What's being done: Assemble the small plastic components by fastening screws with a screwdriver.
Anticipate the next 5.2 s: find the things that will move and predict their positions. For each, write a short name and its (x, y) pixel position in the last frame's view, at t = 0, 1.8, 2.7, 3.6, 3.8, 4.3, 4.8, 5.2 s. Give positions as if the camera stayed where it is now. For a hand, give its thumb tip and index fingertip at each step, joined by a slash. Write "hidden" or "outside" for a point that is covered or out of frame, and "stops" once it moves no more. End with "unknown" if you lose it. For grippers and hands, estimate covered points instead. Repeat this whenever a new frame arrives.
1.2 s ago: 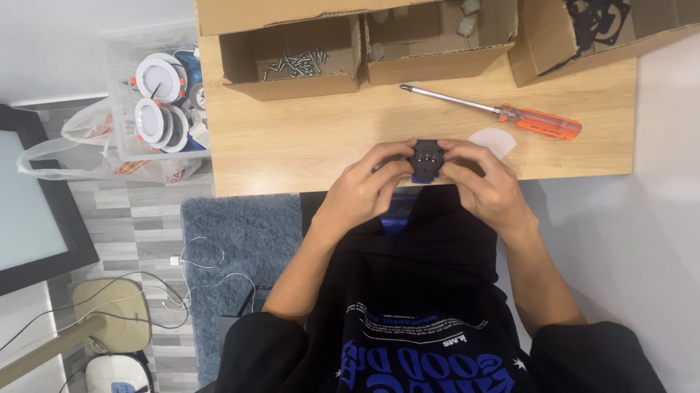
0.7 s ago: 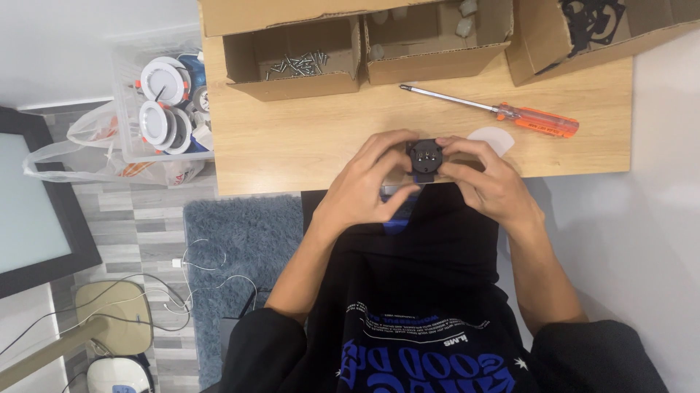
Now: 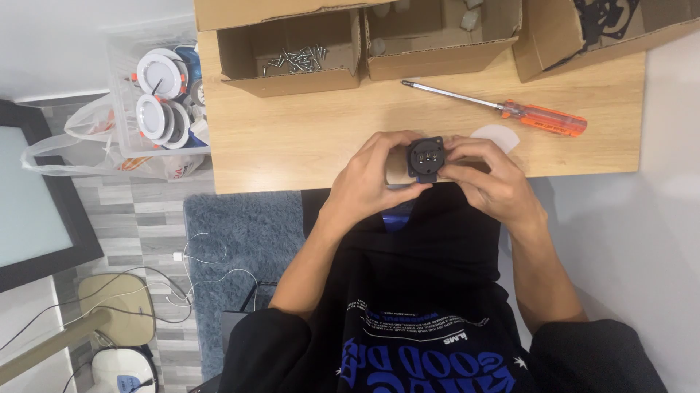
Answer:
blue and black plastic socket: (427, 158) (400, 159) (375, 169) (402, 167) (403, 166) (405, 162) stops
white plastic housing: hidden outside (405, 163) (401, 172) stops
left hand: (428, 186)/(412, 141) (412, 184)/(391, 137) (395, 195)/(372, 149) (414, 186)/(411, 152) (420, 185)/(418, 155) (422, 188)/(413, 154) (417, 180)/(418, 147) (418, 181)/(416, 148)
right hand: (439, 171)/(440, 170) outside (398, 187)/(408, 132) (397, 189)/(414, 134) (403, 198)/(414, 129) (389, 64)/(411, 76) (382, 25)/(401, 18) (447, 49)/(433, 32)

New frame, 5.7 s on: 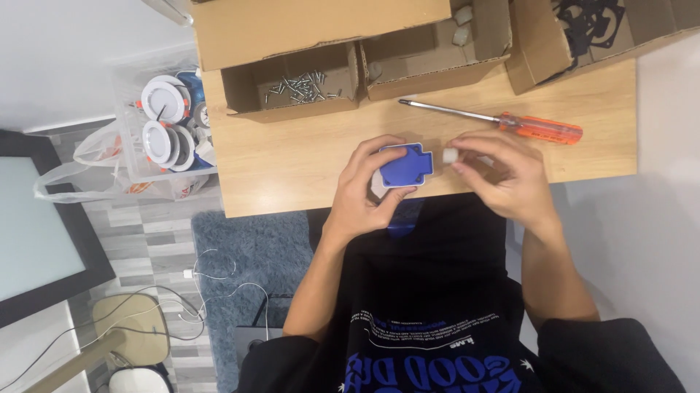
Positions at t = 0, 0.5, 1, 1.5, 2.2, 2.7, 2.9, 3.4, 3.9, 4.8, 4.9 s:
blue and black plastic socket: (406, 166) (408, 171) (412, 183) (410, 186) (410, 186) (420, 183) (420, 179) (419, 186) (433, 195) (399, 192) (399, 192)
white plastic housing: (400, 172) (405, 165) (416, 156) (419, 160) (419, 159) (425, 157) (421, 164) (412, 193) (423, 203) (389, 193) (389, 193)
small white plastic cap: (450, 155) (431, 159) (433, 159) (436, 164) (435, 164) (442, 162) hidden hidden hidden hidden hidden
orange-handled screwdriver: (502, 121) (502, 121) (502, 121) (502, 121) (502, 121) (502, 121) (502, 121) (547, 138) (397, 101) (482, 125) (507, 129)
small metal screw: hidden hidden hidden hidden hidden hidden hidden hidden hidden (341, 97) (357, 108)
left hand: (416, 185)/(407, 151) (417, 188)/(407, 159) (418, 190)/(416, 179) (420, 194)/(411, 177) (420, 191)/(411, 176) (423, 187)/(423, 175) (419, 189)/(418, 168) (425, 197)/(424, 172) (443, 214)/(441, 184) (404, 195)/(390, 161) (369, 172)/(358, 144)
right hand: (451, 164)/(453, 140) (441, 167)/(439, 159) (444, 158)/(441, 159) (439, 186)/(444, 163) (440, 175)/(443, 165) (477, 156)/(486, 145) (529, 138)/(546, 111) (613, 155)/(634, 125) (486, 115)/(508, 86) (586, 106)/(622, 74) (630, 114)/(580, 100)

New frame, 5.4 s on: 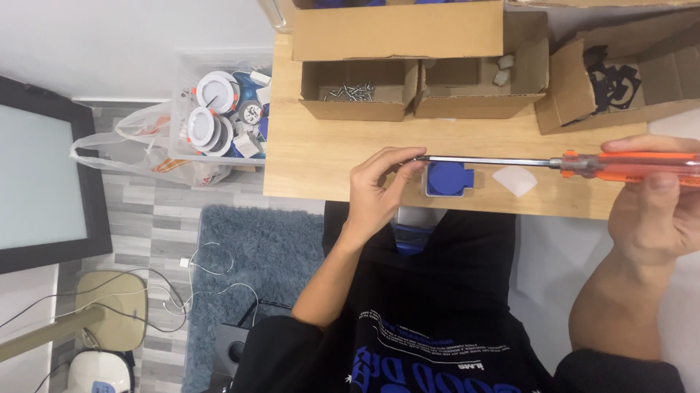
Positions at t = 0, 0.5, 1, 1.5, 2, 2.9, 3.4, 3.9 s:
white plastic housing: (431, 183) (431, 183) (437, 195) (431, 198) stops
orange-handled screwdriver: (569, 164) (573, 162) (589, 163) (562, 158) (564, 165) (566, 167) (566, 177) (558, 180)
small metal screw: (419, 158) (430, 176) (471, 189) (469, 183) (468, 188) stops
left hand: (420, 165)/(424, 152) (427, 180)/(431, 173) (444, 203)/(466, 169) (454, 208)/(461, 171) (458, 215)/(462, 174) stops
right hand: (662, 170)/(625, 154) (645, 159)/(603, 137) (629, 157)/(605, 132) (570, 185)/(640, 105) (525, 184)/(632, 105) (583, 186)/(625, 126) (514, 190)/(617, 132) (539, 194)/(550, 152)

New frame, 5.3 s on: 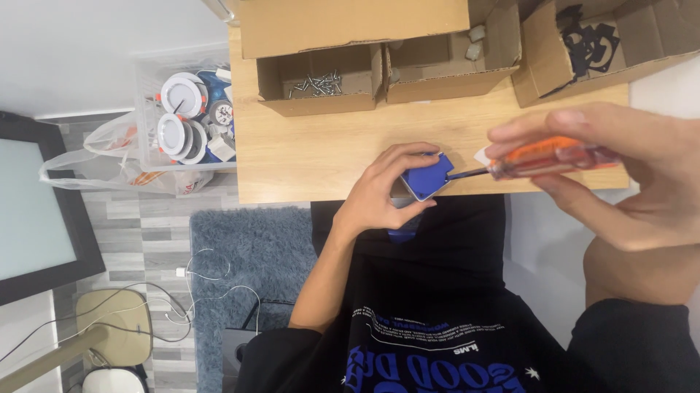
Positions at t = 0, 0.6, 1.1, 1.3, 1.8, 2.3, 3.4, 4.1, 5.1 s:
blue and black plastic socket: (428, 176) (427, 176) (427, 176) (429, 175) (428, 175) (431, 172) (431, 167) (425, 157) (422, 155)
white plastic housing: (406, 190) (406, 190) (405, 190) (405, 189) (406, 189) (412, 187) (418, 184) (412, 176) (412, 166)
orange-handled screwdriver: (528, 162) (531, 153) (521, 164) (522, 160) (512, 165) (526, 146) (399, 60) (452, 57) (517, 83)
small metal screw: hidden hidden hidden hidden hidden hidden hidden (332, 74) (356, 91)
left hand: (439, 202)/(437, 160) (439, 202)/(437, 160) (439, 203)/(437, 160) (439, 201)/(438, 160) (440, 201)/(438, 159) (444, 209)/(436, 156) (447, 200)/(437, 150) (450, 197)/(429, 141) (364, 103)/(349, 78)
right hand: (543, 166)/(554, 112) (541, 168)/(551, 93) (474, 180)/(538, 122) (518, 181)/(532, 115) (481, 183)/(527, 139) (506, 167)/(551, 91) (403, 60)/(424, 27) (468, 49)/(516, 28) (573, 77)/(635, 44)

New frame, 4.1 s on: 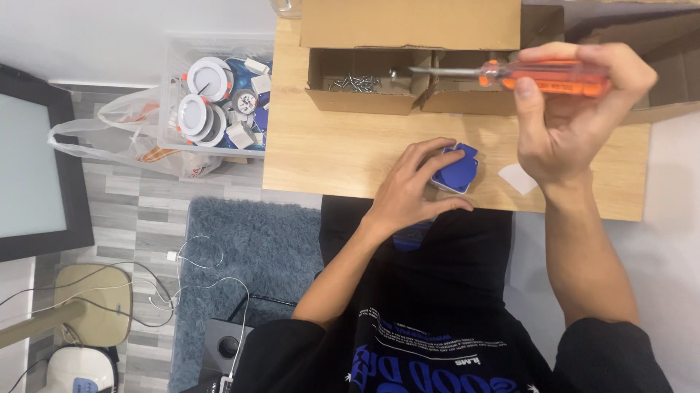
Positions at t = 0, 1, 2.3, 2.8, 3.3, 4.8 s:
orange-handled screwdriver: (512, 75) (562, 109) (605, 166) (593, 153) (587, 157) (573, 173)
small metal screw: (394, 75) (406, 96) (482, 189) (487, 178) stops
left hand: (472, 210)/(461, 153) (408, 108)/(400, 84) (446, 190)/(467, 159) (462, 208)/(462, 165) stops
right hand: (527, 71)/(581, 57) (615, 110)/(680, 87) (650, 159)/(640, 121) (603, 165)/outside (530, 141)/(643, 102) (532, 165)/(622, 127)

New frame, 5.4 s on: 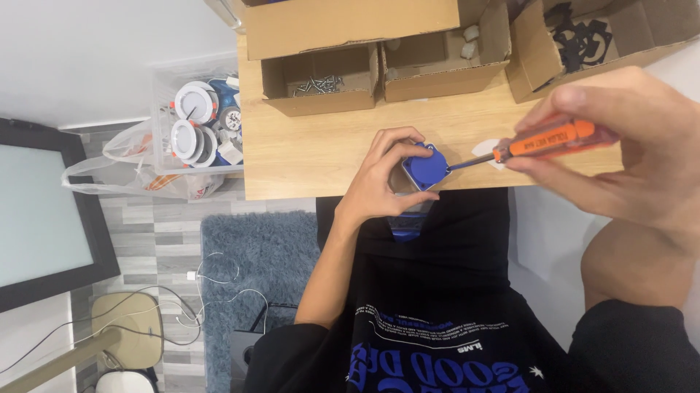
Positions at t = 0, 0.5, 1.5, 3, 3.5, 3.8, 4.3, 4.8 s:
orange-handled screwdriver: (528, 145) (528, 151) (525, 154) (518, 155) (521, 150) (526, 147) (513, 133) (563, 161)
right hand: (512, 159)/(553, 87) (539, 161)/(519, 108) (526, 174)/(553, 109) (534, 161)/(537, 110) (467, 161)/(532, 104) (536, 147)/(540, 92) (486, 155)/(553, 78) (588, 171)/(568, 160)

